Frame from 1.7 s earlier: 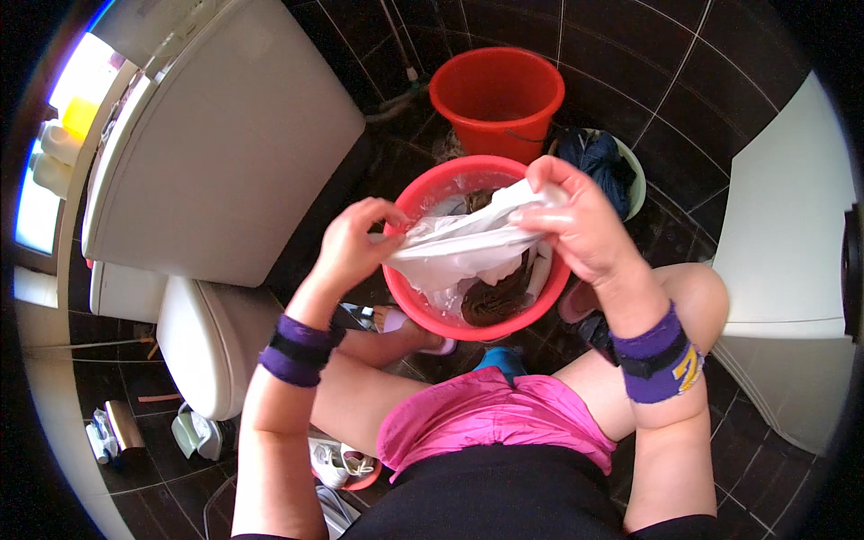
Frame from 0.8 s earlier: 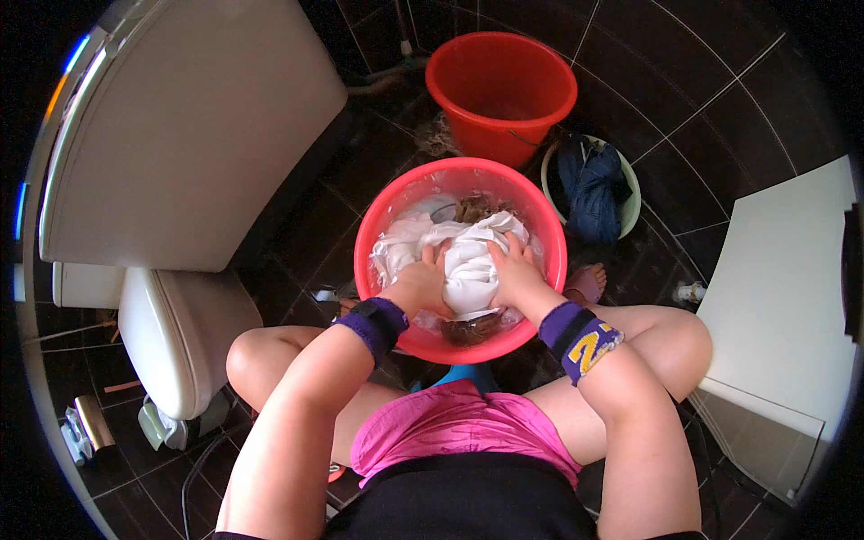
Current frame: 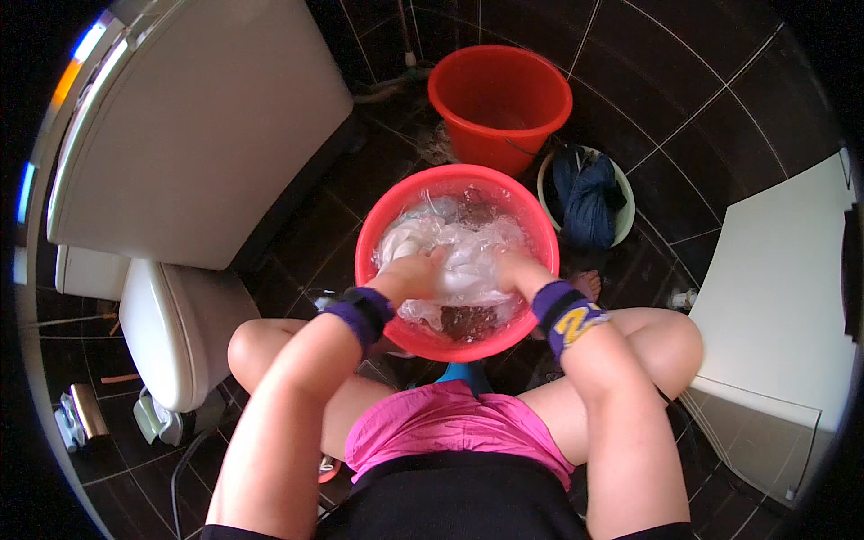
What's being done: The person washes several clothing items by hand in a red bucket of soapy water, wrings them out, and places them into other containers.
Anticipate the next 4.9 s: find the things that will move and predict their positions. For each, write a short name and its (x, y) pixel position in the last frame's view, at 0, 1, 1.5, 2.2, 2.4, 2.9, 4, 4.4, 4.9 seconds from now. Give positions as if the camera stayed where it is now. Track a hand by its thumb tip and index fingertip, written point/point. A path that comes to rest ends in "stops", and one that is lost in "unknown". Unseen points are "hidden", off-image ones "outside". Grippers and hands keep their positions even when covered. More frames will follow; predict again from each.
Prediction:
white garment: (467, 263) (387, 177) (449, 265) (445, 265) (450, 259) (451, 254) (440, 146) (460, 242) (446, 251)
left hand: (436, 299)/(445, 251) (191, 55)/outside (406, 282)/(413, 247) (422, 300)/(425, 266) (425, 304)/(418, 283) (427, 287)/(423, 226) (323, 145)/(332, 133) (425, 244)/(427, 235) (421, 266)/(407, 250)

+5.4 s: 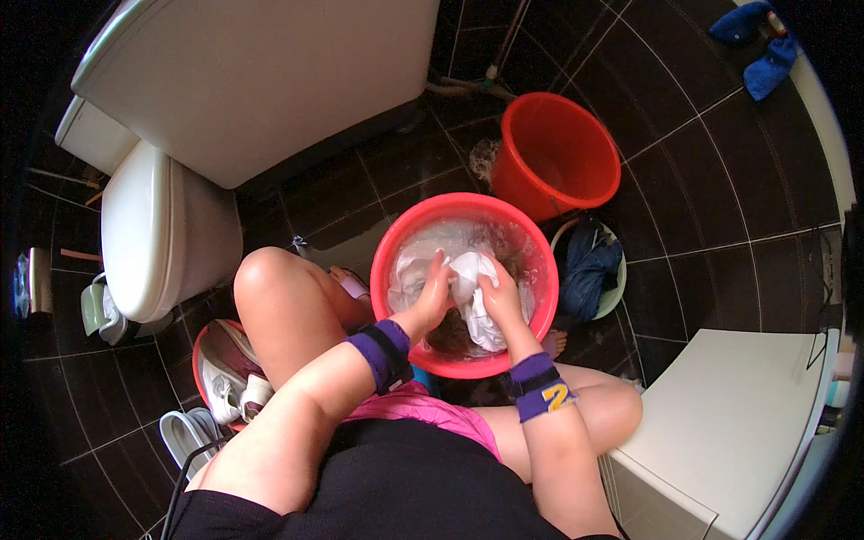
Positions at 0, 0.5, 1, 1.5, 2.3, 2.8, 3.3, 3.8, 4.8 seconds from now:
white garment: (471, 285) (464, 279) (467, 271) (448, 285) (445, 279) (458, 288) (446, 300) (468, 288) (461, 261)
left hand: (444, 268)/(445, 256) (455, 248)/(467, 258) (448, 264)/(440, 238) (426, 283)/(434, 245) (443, 237)/(457, 252) (449, 251)/(458, 258) (425, 257)/(437, 260) (450, 313)/(455, 318) (454, 258)/(439, 241)
right hand: (473, 281)/(478, 265) (455, 283)/(464, 285) (471, 280)/(487, 268) (468, 297)/(470, 270) (433, 310)/(452, 286) (478, 281)/(487, 275) (492, 269)/(462, 276) (486, 297)/(499, 262) (475, 280)/(481, 262)

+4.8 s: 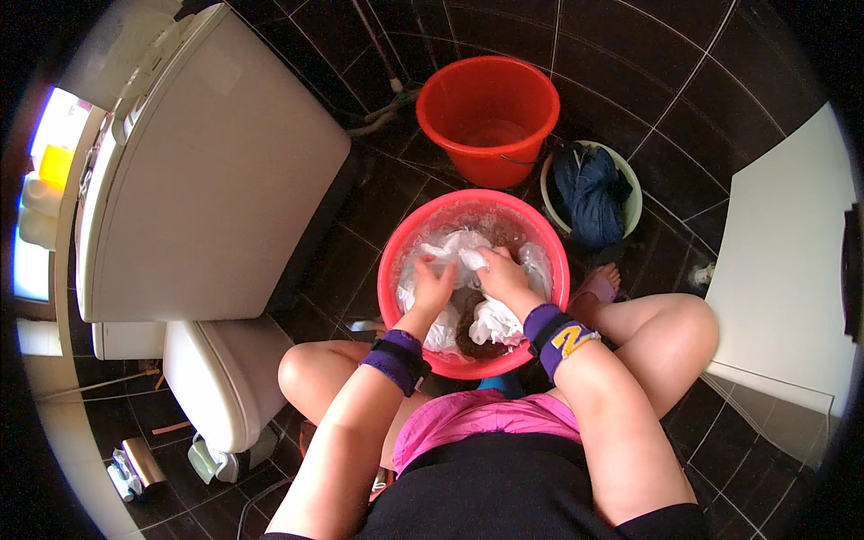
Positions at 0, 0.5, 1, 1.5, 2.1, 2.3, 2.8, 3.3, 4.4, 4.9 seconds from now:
white garment: (466, 263) (463, 278) (481, 272) (484, 280) (450, 289) (459, 284) (480, 281) (472, 287) (461, 276) (482, 281)
left hand: (457, 264)/(440, 257) (444, 251)/(461, 258) (441, 265)/(443, 260) (451, 301)/(450, 294) (440, 251)/(468, 264) (434, 252)/(457, 261) (437, 257)/(439, 262) (473, 320)/(451, 272) (466, 285)/(461, 261) (449, 271)/(457, 239)
right hand: (486, 273)/(483, 253) (448, 306)/(457, 297) (492, 259)/(502, 252) (497, 282)/(482, 259) (438, 306)/(445, 290) (441, 305)/(450, 292) (487, 263)/(496, 258) (493, 305)/(478, 273) (480, 251)/(459, 195) (494, 263)/(482, 260)

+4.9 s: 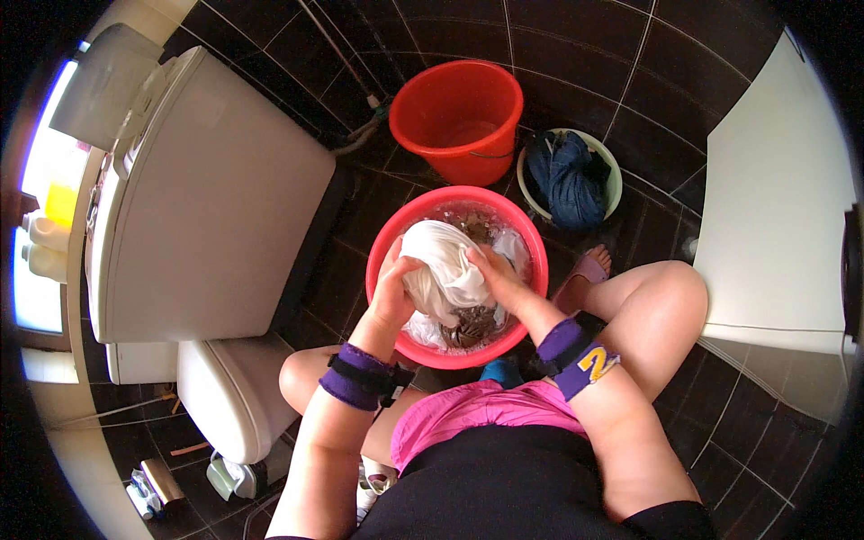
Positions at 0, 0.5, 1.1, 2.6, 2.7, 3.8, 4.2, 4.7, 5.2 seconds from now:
white garment: (444, 266) (438, 266) (429, 284) (448, 302) (458, 286) (449, 135) stops
light blue striped cloth: (402, 249) (402, 249) (402, 249) (402, 249) (402, 249) (390, 271) (352, 238) (412, 250) (447, 263)
left hand: (416, 262)/(423, 232) (410, 237)/(424, 236) (382, 240)/(431, 212) (453, 256)/(449, 262) (428, 229)/(440, 245) (417, 266)/(417, 257) (331, 240)/(324, 183) (389, 262)/(372, 236) (449, 292)/(427, 263)
right hand: (463, 251)/(456, 253) (429, 291)/(430, 263) (466, 267)/(416, 286) (438, 306)/(451, 318) (450, 273)/(447, 291) (442, 299)/(442, 248) (419, 259)/(425, 227) (483, 232)/(478, 196) (475, 276)/(477, 244)

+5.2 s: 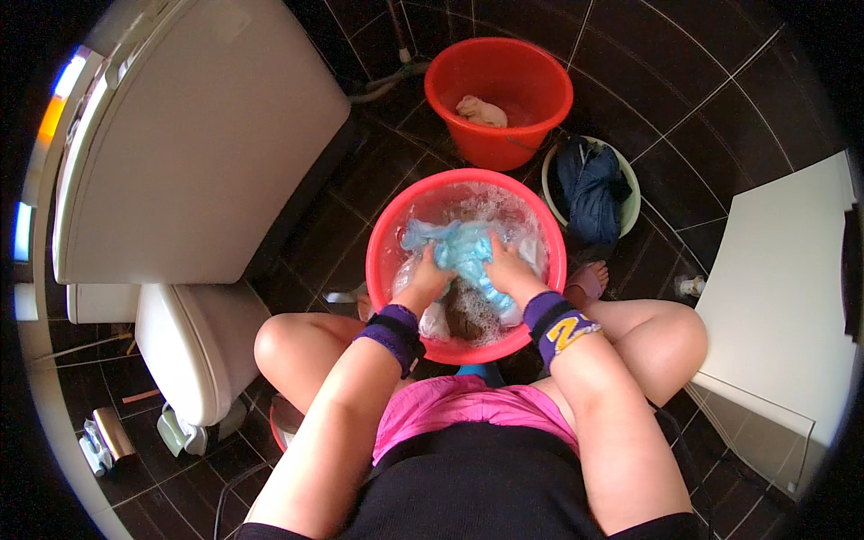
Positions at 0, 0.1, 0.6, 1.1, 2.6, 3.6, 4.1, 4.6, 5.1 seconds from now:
light blue striped cloth: (460, 250) (456, 246) (461, 257) (450, 253) (462, 252) (455, 259) (453, 193) stops
left hand: (447, 277)/(429, 242) (448, 276)/(429, 242) (434, 278)/(425, 242) (449, 240)/(445, 232) (409, 237)/(425, 224) (441, 265)/(451, 254) unknown
right hand: (480, 267)/(488, 234) (481, 266)/(485, 244) (481, 268)/(488, 248) (438, 302)/(450, 279) (484, 239)/(483, 221) (477, 272)/(476, 254) unknown

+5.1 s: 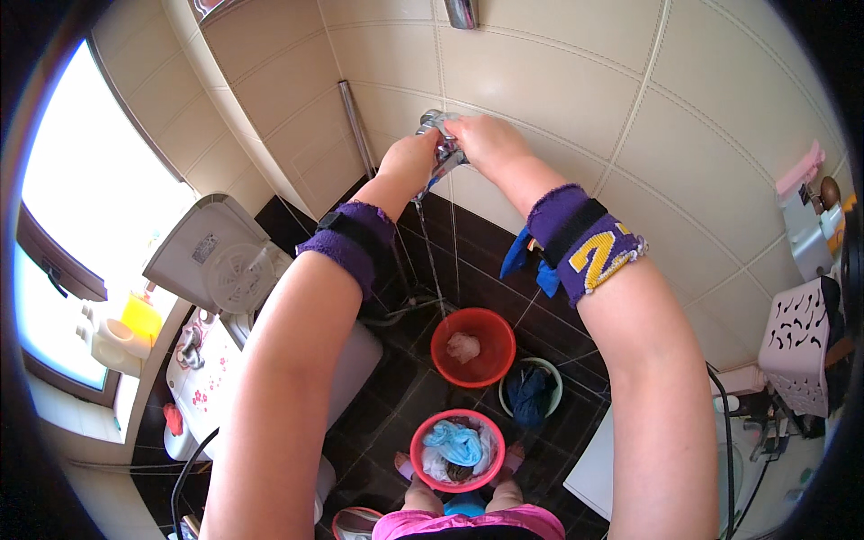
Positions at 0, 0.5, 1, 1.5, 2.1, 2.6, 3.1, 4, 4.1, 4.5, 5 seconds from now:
right hand: (453, 136)/(457, 137) (458, 138)/(458, 140) (459, 138)/(457, 140) (457, 136)/(456, 140) (457, 135)/(458, 139) (451, 134)/(457, 138) (448, 132)/(455, 136) (474, 358)/(469, 350) (472, 399)/(468, 394) (467, 445)/(465, 433) (470, 441)/(467, 427)

